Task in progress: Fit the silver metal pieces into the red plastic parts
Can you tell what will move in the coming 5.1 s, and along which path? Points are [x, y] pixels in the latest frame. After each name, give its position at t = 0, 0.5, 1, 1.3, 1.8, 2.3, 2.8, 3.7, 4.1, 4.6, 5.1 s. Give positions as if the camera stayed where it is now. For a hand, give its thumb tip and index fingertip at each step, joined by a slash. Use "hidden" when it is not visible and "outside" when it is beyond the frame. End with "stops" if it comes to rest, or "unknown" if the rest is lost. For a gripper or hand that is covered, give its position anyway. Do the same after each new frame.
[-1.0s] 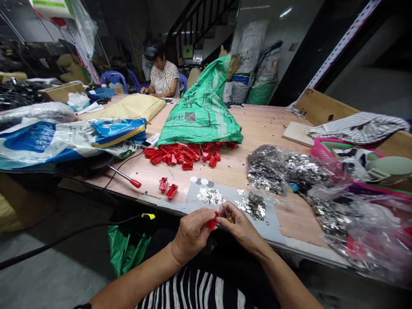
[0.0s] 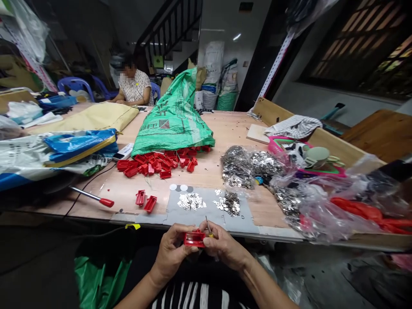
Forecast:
red plastic part: [195, 239] [181, 221] [183, 216] [187, 216] [188, 218] [184, 214] [184, 214] [186, 212] [180, 216] [183, 223] [184, 225]
small yellow-handled screwdriver: [210, 232] [206, 199] [212, 200] [209, 210] [208, 217] [203, 219] [199, 219] [195, 219] [199, 219] [196, 222] hidden
left hand: [196, 247]/[193, 231] [188, 225]/[183, 215] [189, 220]/[183, 211] [193, 221]/[188, 211] [195, 224]/[192, 211] [187, 220]/[190, 207] [188, 220]/[191, 207] [188, 219]/[192, 207] [186, 220]/[185, 210] [180, 215]/[182, 216] [181, 215]/[183, 218]
right hand: [206, 241]/[203, 234] [206, 204]/[204, 203] [205, 200]/[207, 201] [198, 209]/[199, 207] [197, 215]/[197, 210] [199, 219]/[195, 218] [198, 220]/[194, 220] [197, 218]/[193, 222] [198, 219]/[193, 218] [194, 223]/[186, 212] [193, 215]/[186, 217]

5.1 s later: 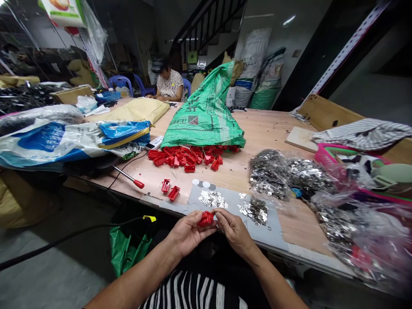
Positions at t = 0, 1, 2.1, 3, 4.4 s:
red plastic part: [206, 220] [178, 189] stops
red plastic part: [214, 167] [203, 179] [204, 212] [208, 222] [212, 231]
small yellow-handled screwdriver: hidden hidden [246, 200] [227, 215] [232, 224]
left hand: [203, 211]/[204, 213] [189, 208]/[186, 189] [208, 217]/[204, 204] [205, 212]/[214, 206] [210, 219]/[215, 217]
right hand: [215, 213]/[207, 213] [203, 188]/[199, 183] [247, 201]/[245, 201] [221, 214]/[219, 214] [221, 223]/[219, 225]

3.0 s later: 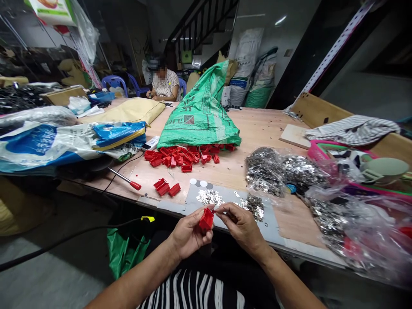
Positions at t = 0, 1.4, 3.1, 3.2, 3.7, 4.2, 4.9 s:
red plastic part: [206, 221] [210, 230] [242, 252] [238, 248] [223, 241] [219, 233] [215, 231]
small yellow-handled screwdriver: [225, 214] [230, 222] [253, 258] [250, 257] [240, 240] [239, 233] [233, 231]
left hand: [203, 211]/[212, 205] [208, 218]/[213, 215] [228, 253]/[226, 232] [228, 253]/[227, 235] [228, 247]/[230, 235] [226, 240]/[225, 226] [221, 239]/[220, 224]
right hand: [219, 212]/[217, 213] [219, 222]/[217, 223] [232, 253]/[241, 249] [232, 250]/[239, 247] [228, 235]/[229, 236] [226, 230]/[225, 220] [223, 228]/[220, 219]

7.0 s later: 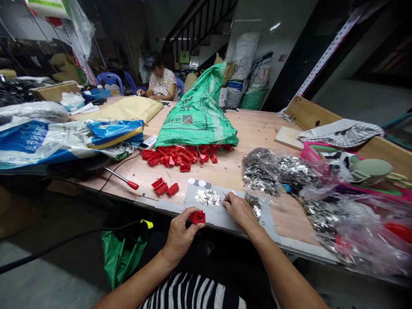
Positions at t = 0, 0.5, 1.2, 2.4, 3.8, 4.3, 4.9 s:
red plastic part: [197, 218] [200, 212] [203, 212] [199, 209] [196, 211] [199, 216] [199, 222]
small yellow-handled screwdriver: [228, 198] [232, 204] [223, 215] [219, 218] [214, 213] [209, 219] hidden
left hand: [203, 222]/[200, 212] [205, 217]/[204, 201] [208, 217]/[205, 202] [203, 215]/[204, 203] [201, 218]/[202, 208] [195, 210]/[194, 212] [196, 212]/[196, 215]
right hand: [225, 203]/[225, 203] [220, 203]/[221, 203] [209, 213]/[215, 214] [214, 217]/[209, 214] [213, 215]/[208, 213] [207, 221]/[199, 208] [208, 217]/[200, 216]

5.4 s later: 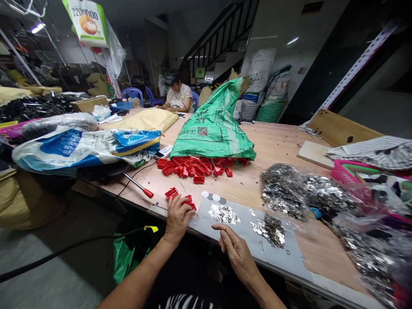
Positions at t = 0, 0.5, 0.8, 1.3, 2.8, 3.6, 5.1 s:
red plastic part: [199, 180] [198, 179] [199, 180] [209, 226] [220, 246] [221, 251] [226, 259]
small yellow-handled screwdriver: hidden hidden hidden hidden [235, 233] [236, 248] [253, 255]
left hand: [193, 210]/[194, 212] [188, 215]/[192, 209] [192, 218]/[194, 212] [213, 230]/[208, 220] [215, 235]/[222, 232] [218, 238]/[227, 238] [222, 244]/[229, 238]
right hand: [221, 230]/[213, 226] [204, 190]/[199, 185] [202, 187]/[198, 181] [221, 234]/[214, 220] [227, 230]/[228, 233] [231, 244]/[226, 246] [239, 250]/[239, 250]

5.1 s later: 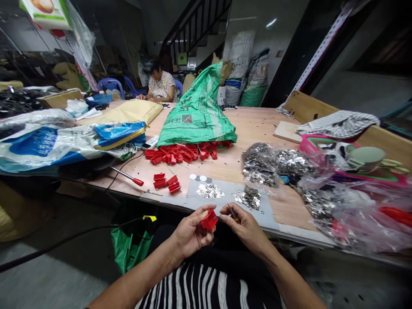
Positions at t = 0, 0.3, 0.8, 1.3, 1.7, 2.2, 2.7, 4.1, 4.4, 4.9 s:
red plastic part: [209, 221] [209, 232] [212, 215] [211, 219] [206, 214] [199, 206] [201, 203] [201, 203] [201, 203] [197, 204]
small yellow-handled screwdriver: [232, 215] [228, 225] [231, 218] [228, 220] [223, 212] [225, 193] [224, 204] [215, 212] [212, 211] [215, 207]
left hand: [207, 211]/[213, 207] [210, 220]/[215, 215] [211, 217]/[214, 205] [215, 225]/[216, 214] [207, 219]/[206, 209] [200, 207]/[200, 194] [203, 206]/[202, 193] [203, 209]/[208, 197] [203, 209]/[209, 197] [203, 209]/[203, 199]
right hand: [221, 214]/[221, 214] [214, 224]/[221, 225] [218, 213]/[223, 216] [217, 218]/[216, 213] [215, 213]/[213, 208] [225, 195]/[225, 195] [212, 201]/[213, 201] [213, 211]/[208, 209] [213, 210]/[208, 211] [213, 207]/[208, 206]

